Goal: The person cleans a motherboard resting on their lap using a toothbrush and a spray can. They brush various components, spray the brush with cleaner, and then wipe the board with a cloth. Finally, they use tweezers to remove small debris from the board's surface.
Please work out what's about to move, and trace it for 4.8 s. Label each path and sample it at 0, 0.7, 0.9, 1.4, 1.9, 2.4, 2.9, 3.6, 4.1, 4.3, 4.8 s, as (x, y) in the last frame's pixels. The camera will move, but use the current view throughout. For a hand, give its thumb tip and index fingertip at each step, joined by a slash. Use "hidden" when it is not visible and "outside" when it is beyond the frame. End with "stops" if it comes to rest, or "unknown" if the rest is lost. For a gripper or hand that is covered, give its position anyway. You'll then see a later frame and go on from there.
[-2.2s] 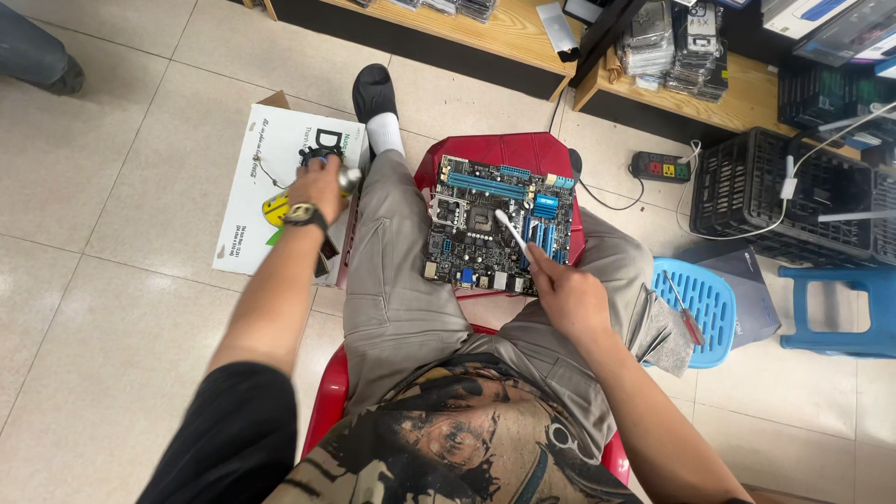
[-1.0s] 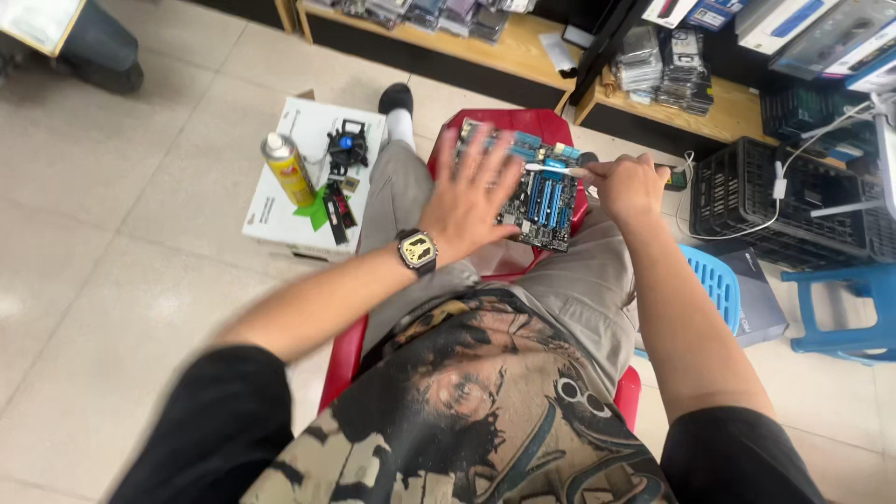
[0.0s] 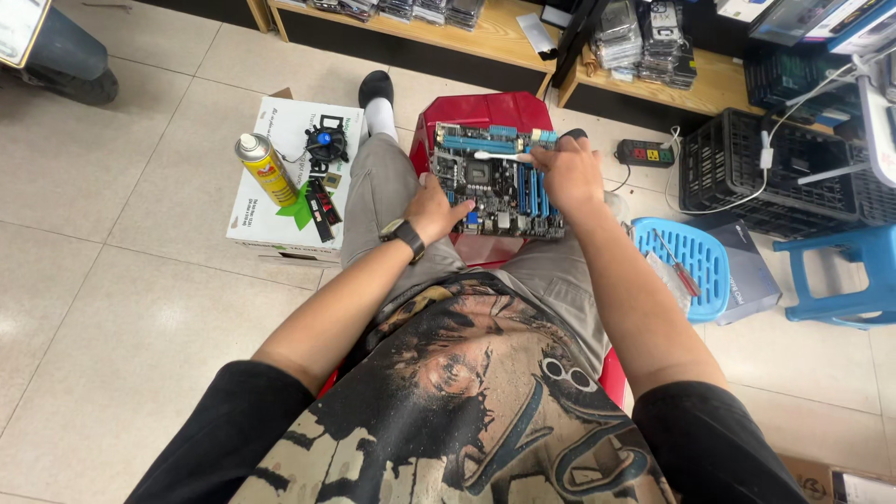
white toothbrush: (515, 157) (522, 173) (500, 165) (504, 163) (514, 163) (590, 154) (475, 195) (478, 209) (487, 201) (476, 213) (478, 217)
left hand: (480, 202)/(431, 177) (479, 213)/(437, 189) (476, 213)/(437, 187) (476, 213)/(438, 188) (478, 215)/(437, 189) (476, 208)/(494, 203) (464, 204)/(443, 193) (478, 212)/(442, 186) stops
right hand: (531, 156)/(531, 155) (541, 173)/(544, 167) (512, 170)/(516, 163) (525, 167)/(525, 162) (534, 165)/(536, 160) (607, 174)/(610, 164) (487, 223)/(480, 209) (492, 239)/(492, 232) (500, 232)/(493, 216) (491, 246)/(485, 232) (492, 256)/(485, 241)

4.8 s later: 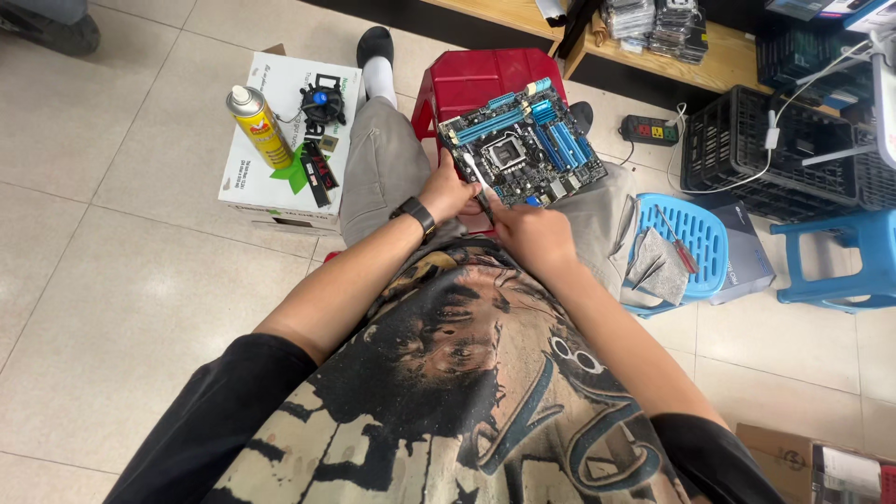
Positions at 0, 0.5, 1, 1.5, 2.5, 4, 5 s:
white toothbrush: (483, 183) (491, 191) (486, 164) (489, 172) (513, 175) (548, 158) (564, 155)
left hand: (480, 183)/(445, 146) (486, 186)/(454, 142) (479, 176)/(473, 182) (471, 171)/(474, 173) (485, 174)/(479, 177) (481, 175)/(477, 178) (487, 176)/(474, 182)
right hand: (497, 224)/(489, 209) (505, 230)/(498, 215) (495, 206)/(490, 189) (491, 207)/(490, 202) (542, 180)/(538, 168) (575, 150)/(573, 146) (591, 158)/(590, 152)

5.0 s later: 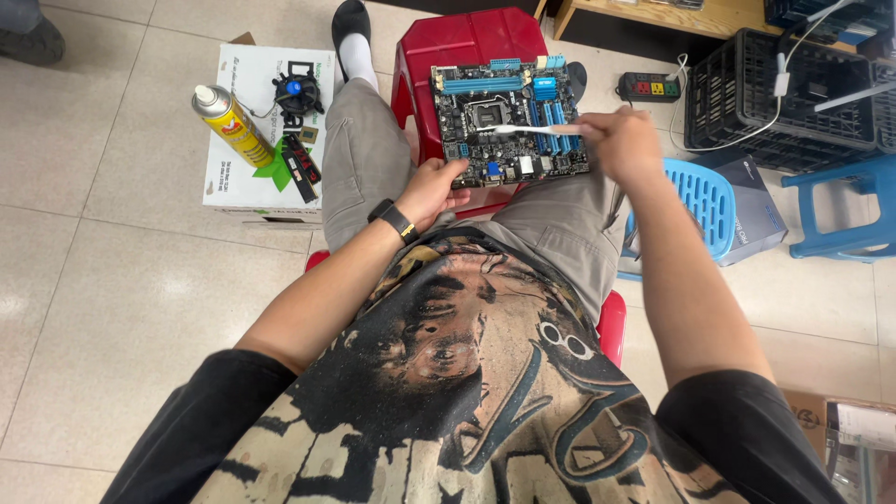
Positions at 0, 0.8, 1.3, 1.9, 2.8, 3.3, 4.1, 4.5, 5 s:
black and blue motherboard: (508, 120) (519, 130) (519, 131) (528, 89) (477, 157) (476, 175) (457, 178) (446, 180) (425, 179)
white toothbrush: (549, 129) (619, 171) (649, 136) (725, 81) (708, 116) (625, 250) (602, 256) (578, 256) (549, 271)
left hand: (469, 158)/(458, 165) (476, 134)/(452, 156) (502, 159)/(491, 159) (509, 182)/(465, 215) (431, 212)/(423, 182) (435, 213)/(432, 200) (427, 223)/(417, 192) (419, 235)/(409, 213) (410, 242)/(400, 229)
right hand: (577, 129)/(576, 123) (607, 194)/(609, 187) (619, 160)/(613, 162) (679, 111)/(659, 109) (668, 152)/(686, 132) (668, 254)/(673, 234) (631, 262)/(638, 250) (613, 283)/(625, 267) (571, 323)/(572, 282)

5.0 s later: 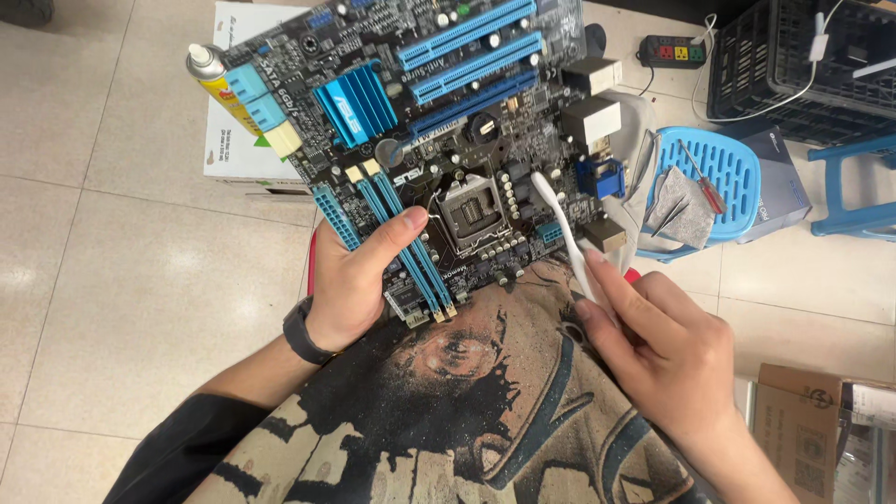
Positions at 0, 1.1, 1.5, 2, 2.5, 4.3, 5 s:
black and blue motherboard: (437, 147) (427, 54) (452, 50) (460, 36) (477, 47) stops
white toothbrush: (573, 249) (546, 14) (566, 25) stops
grey cloth: (680, 209) (680, 209) (680, 209) (678, 210) (674, 220) hidden (605, 43)
left hand: (420, 217)/(410, 202) (405, 62)/(392, 57) (435, 46)/(418, 51) (424, 59)/(388, 71) (433, 64)/(413, 57) (301, 264)/(306, 269) outside
right hand: (590, 304)/(594, 261) (554, 43)/(569, 20) (608, 77)/(616, 68) (655, 207)/(678, 219) (689, 209)/(684, 216) unknown

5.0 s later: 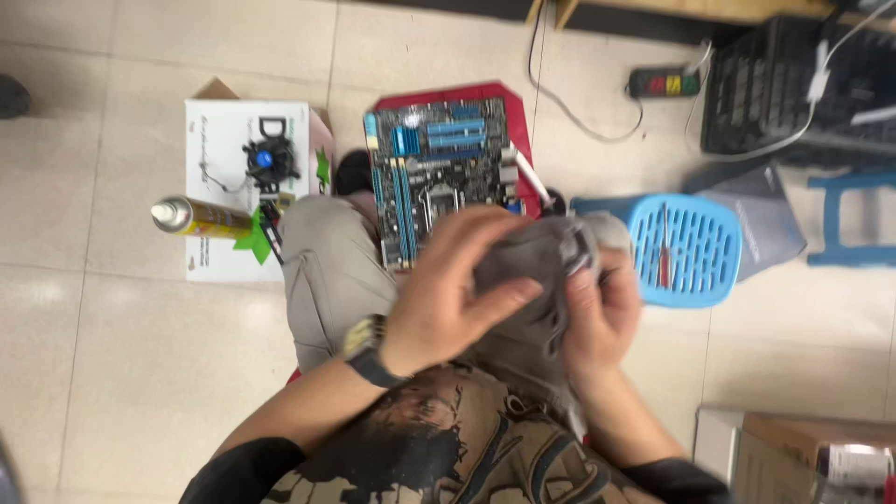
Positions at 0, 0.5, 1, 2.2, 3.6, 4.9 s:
yellow spray can: (204, 218) (204, 218) (204, 218) (204, 218) (187, 229) (463, 369)
grey cloth: (539, 294) (525, 311) (437, 365) (470, 342) (473, 331) (497, 313)
metal tweezers: hidden hidden (559, 308) (541, 322) hidden hidden
left hand: (523, 284)/(518, 224) (505, 297)/(516, 282) (445, 366)/(449, 362) (482, 321)/(499, 315) (229, 225)/(163, 220) (491, 422)/(502, 313)
right hand: (590, 272)/(582, 273) (561, 288)/(550, 284) (548, 327)/(535, 298) (526, 324)/(535, 303) (520, 322)/(504, 318) (511, 298)/(506, 289)

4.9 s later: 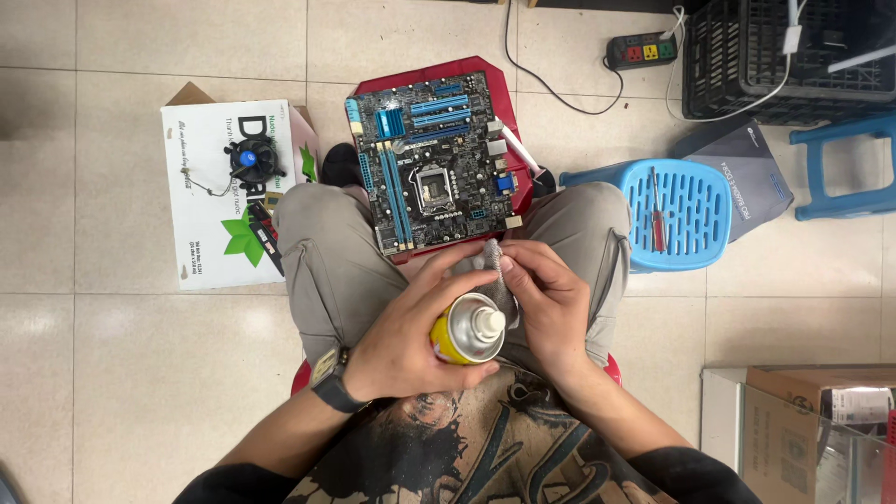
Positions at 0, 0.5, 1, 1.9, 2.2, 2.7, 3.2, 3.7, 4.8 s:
yellow spray can: (463, 332) (457, 316) (458, 312) (432, 282) (416, 292) (411, 289) stops
grey cloth: (491, 273) (492, 274) (491, 274) (490, 291) (479, 291) (464, 291) (470, 290) (460, 291) (461, 292)
left hand: (497, 379)/(497, 272) (491, 357)/(487, 264) (493, 353)/(482, 258) (468, 308)/(435, 236) (424, 286)/(411, 231) (430, 287)/(411, 228) (446, 300)/(423, 249) (440, 289)/(405, 238) (436, 296)/(417, 251)
right hand: (504, 259)/(499, 252) (501, 258)/(491, 251) (492, 256)/(489, 250) (490, 257)/(488, 249) (485, 260)/(482, 253) (468, 254)/(462, 249) (472, 259)/(471, 252) (449, 256)/(448, 248) (440, 257)/(439, 249)

